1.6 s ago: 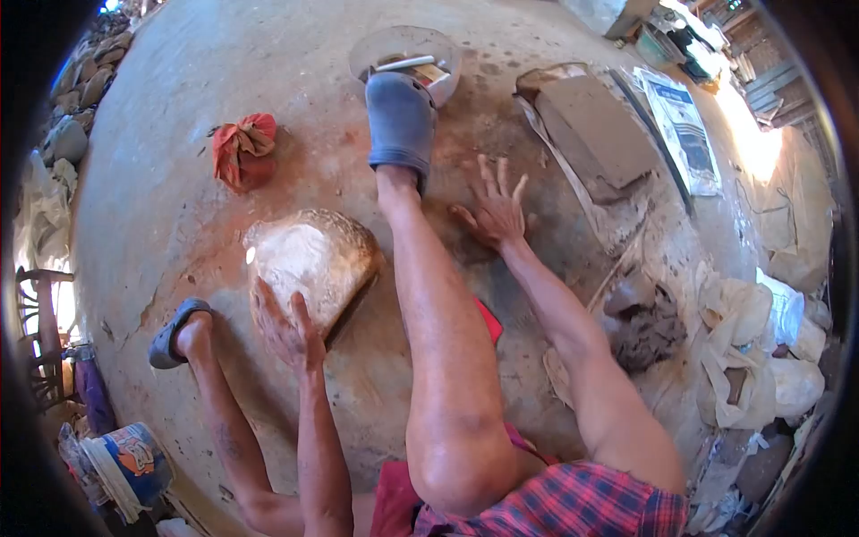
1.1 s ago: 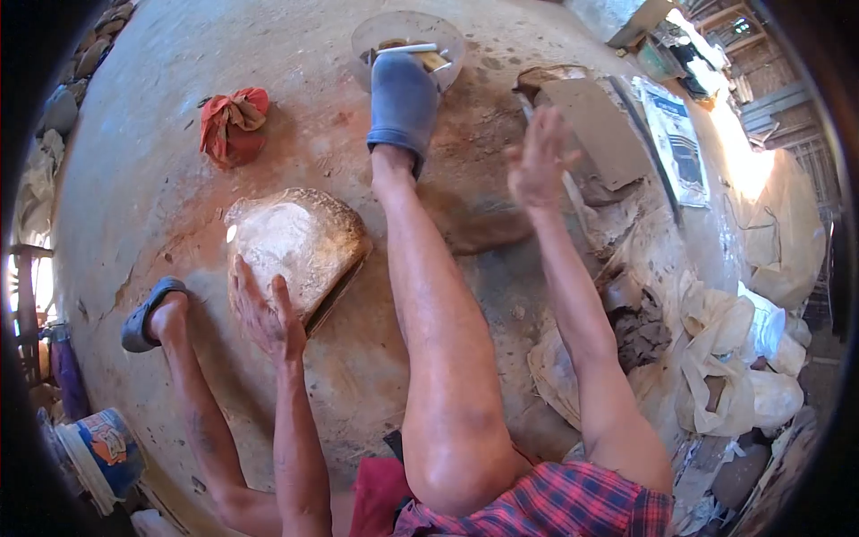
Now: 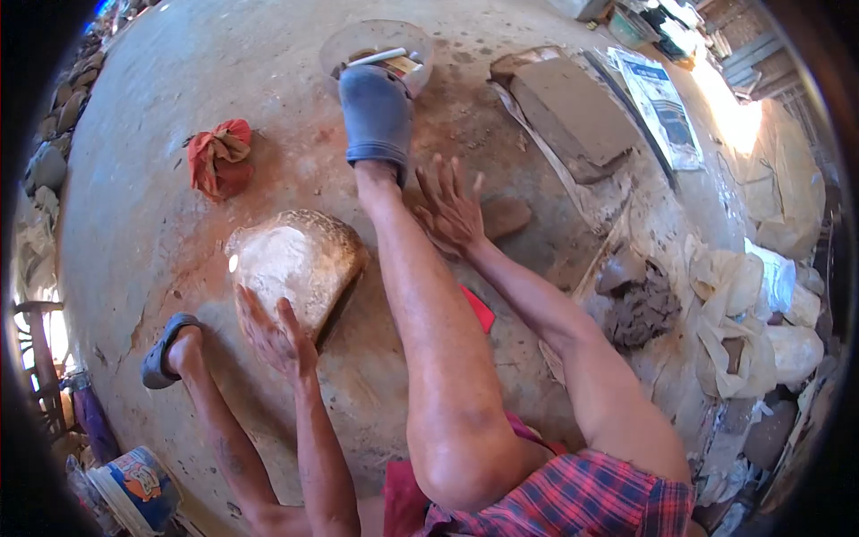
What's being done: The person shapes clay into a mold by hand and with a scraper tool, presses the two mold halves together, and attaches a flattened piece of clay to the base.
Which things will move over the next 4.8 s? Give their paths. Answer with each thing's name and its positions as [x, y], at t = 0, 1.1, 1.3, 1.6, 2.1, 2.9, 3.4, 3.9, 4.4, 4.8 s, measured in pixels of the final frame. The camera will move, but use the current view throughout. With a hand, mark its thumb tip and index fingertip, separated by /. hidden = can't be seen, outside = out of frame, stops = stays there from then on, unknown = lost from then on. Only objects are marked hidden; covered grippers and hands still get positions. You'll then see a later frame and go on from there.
flattened brown clay slab: [491, 219] [491, 219] [491, 219] [491, 219] [491, 219] [485, 238] [575, 348] hidden outside [348, 412]
left hand: [282, 296]/[241, 285] [283, 298]/[242, 286] [281, 298]/[241, 287] [281, 292]/[242, 281] [284, 297]/[243, 286] [286, 295]/[242, 285] [283, 298]/[246, 285] [310, 441]/[333, 369] [308, 433]/[354, 385] [339, 358]/[322, 356]
right hand: [419, 199]/[428, 158] [430, 193]/[452, 145] unknown

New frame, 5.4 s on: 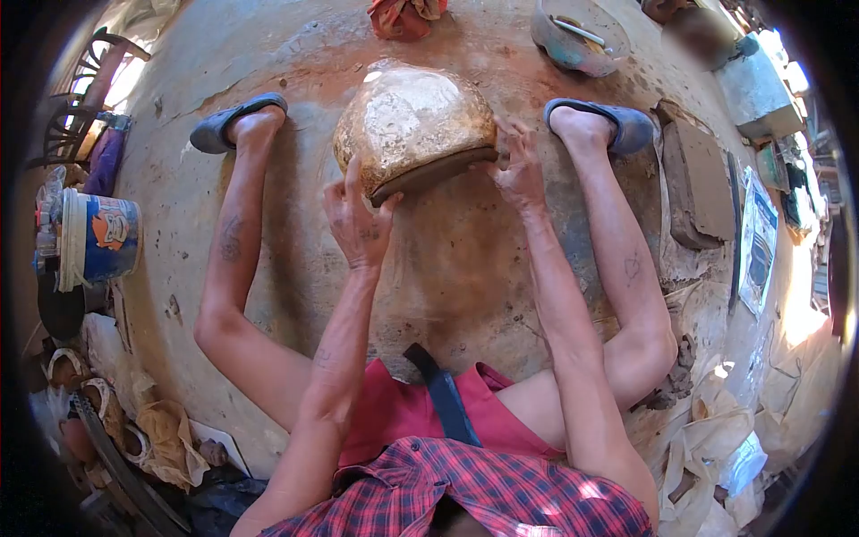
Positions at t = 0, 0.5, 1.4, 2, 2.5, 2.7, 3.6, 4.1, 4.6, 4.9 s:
flattened brown clay slab: [435, 173] [379, 180] [322, 218] [318, 214] [295, 221] [297, 221] [276, 223] [326, 165] [313, 187] [294, 185]
left hand: [393, 194]/[364, 165] [372, 193]/[367, 139] [375, 188]/[372, 137] [386, 182]/[384, 136] [396, 180]/[398, 139] [399, 179]/[400, 138] [381, 197]/[371, 134] [375, 191]/[355, 144] [378, 189]/[353, 136] [378, 188]/[362, 131]
right hand: [479, 157]/[495, 117] [466, 176]/[467, 121] [460, 172]/[452, 123] [450, 169]/[446, 121] [435, 171]/[430, 126] [436, 171]/[430, 127] [415, 174]/[436, 118] [455, 173]/[492, 130] [457, 173]/[487, 116] [460, 175]/[448, 112]

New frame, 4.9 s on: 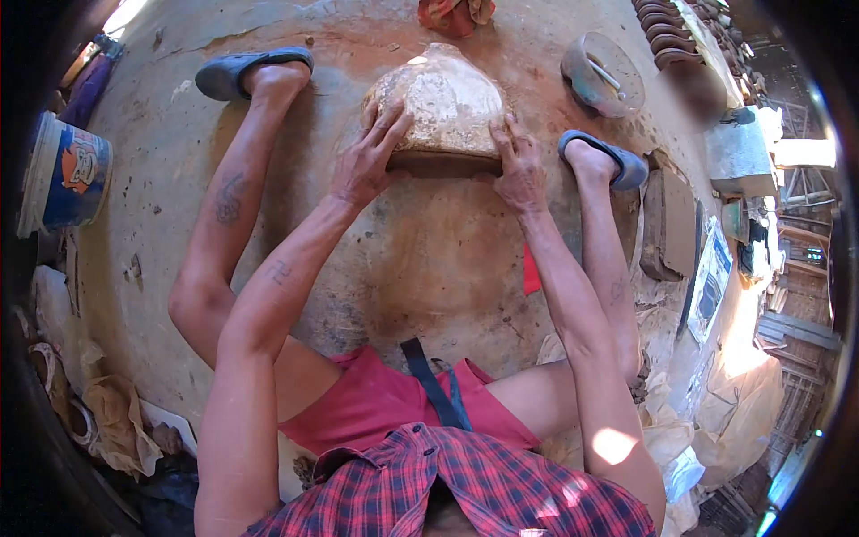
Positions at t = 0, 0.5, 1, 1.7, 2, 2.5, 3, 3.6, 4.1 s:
left hand: [403, 175]/[411, 115] [412, 171]/[424, 116] [421, 167]/[422, 111] [422, 155]/[420, 106] [423, 167]/[423, 107] [401, 176]/[424, 111] [398, 160]/[420, 105] [400, 160]/[421, 108] [396, 154]/[419, 110]
right hand: [481, 180]/[492, 121] [475, 174]/[492, 120] [464, 168]/[490, 115] [457, 162]/[482, 115] [455, 159]/[480, 116] [461, 153]/[478, 116] [459, 172]/[477, 119] [456, 182]/[477, 119] [453, 179]/[478, 115]

